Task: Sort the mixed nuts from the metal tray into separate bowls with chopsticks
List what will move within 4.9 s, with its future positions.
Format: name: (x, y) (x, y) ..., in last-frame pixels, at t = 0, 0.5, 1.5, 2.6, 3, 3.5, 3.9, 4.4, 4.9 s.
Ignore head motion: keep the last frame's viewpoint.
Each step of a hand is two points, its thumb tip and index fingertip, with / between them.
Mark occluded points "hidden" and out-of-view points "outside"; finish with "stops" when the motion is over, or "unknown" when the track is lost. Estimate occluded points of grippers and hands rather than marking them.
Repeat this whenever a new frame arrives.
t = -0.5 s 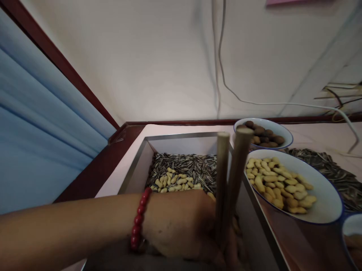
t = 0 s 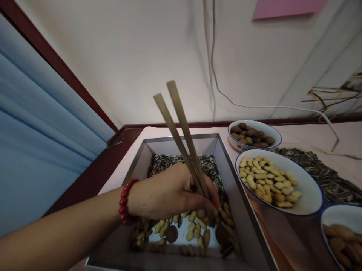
wooden chopsticks: (189, 157) (203, 159) (185, 153) (181, 174) (180, 170) (141, 132) (225, 59) (209, 75) (176, 173)
round brown nut: hidden hidden (202, 215) (202, 215) (201, 213) (204, 198) (270, 124) hidden hidden
left hand: (217, 212)/(223, 212) (215, 215)/(217, 217) (209, 189)/(206, 186) (205, 220)/(213, 218) (205, 213)/(211, 210) (197, 187)/(200, 181) (274, 106)/(266, 106) (267, 112)/(254, 111) (216, 226)/(221, 217)

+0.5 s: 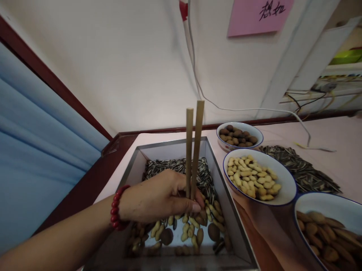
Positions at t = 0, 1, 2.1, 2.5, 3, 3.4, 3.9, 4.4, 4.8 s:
wooden chopsticks: (192, 162) (176, 158) (173, 178) (172, 173) (131, 142) (201, 76) (189, 89) (166, 177) (179, 179)
round brown nut: hidden (194, 214) (194, 214) (193, 213) (191, 197) (246, 127) hidden hidden hidden
left hand: (203, 212)/(206, 214) (199, 190)/(197, 187) (195, 219)/(204, 216) (196, 212)/(201, 209) (183, 187)/(186, 182) (245, 113)/(241, 113) (240, 118)/(232, 117) (203, 222)/(208, 214) (206, 215)/(211, 211)
right hand: (216, 234)/(217, 192) (208, 252)/(214, 190) (206, 250)/(218, 194) (210, 251)/(218, 192) (211, 254)/(216, 188) (205, 259)/(214, 188) (207, 255)/(213, 187) (209, 253)/(217, 190) (209, 257)/(218, 189)

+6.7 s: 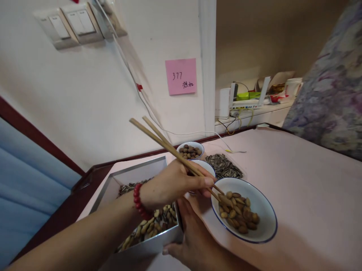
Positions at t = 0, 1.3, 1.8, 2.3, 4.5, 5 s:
wooden chopsticks: (180, 157) (155, 189) (155, 195) (151, 190) (155, 203) (160, 201)
left hand: (216, 182)/(216, 182) (163, 220)/(168, 218) (164, 222)/(170, 223) (164, 220)/(167, 220) (169, 227)/(176, 222) (173, 226)/(175, 226)

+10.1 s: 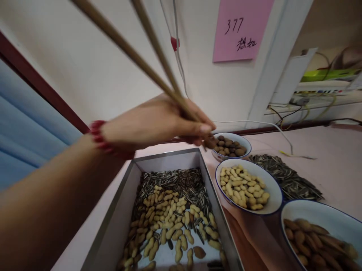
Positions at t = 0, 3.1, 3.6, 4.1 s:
wooden chopsticks: (158, 74) (166, 194) (161, 207) (168, 205)
left hand: (211, 133)/(213, 134) (201, 235)/(207, 237) stops
right hand: (212, 237)/(215, 202) (212, 250)/(210, 225) (215, 246)/(218, 205) unknown

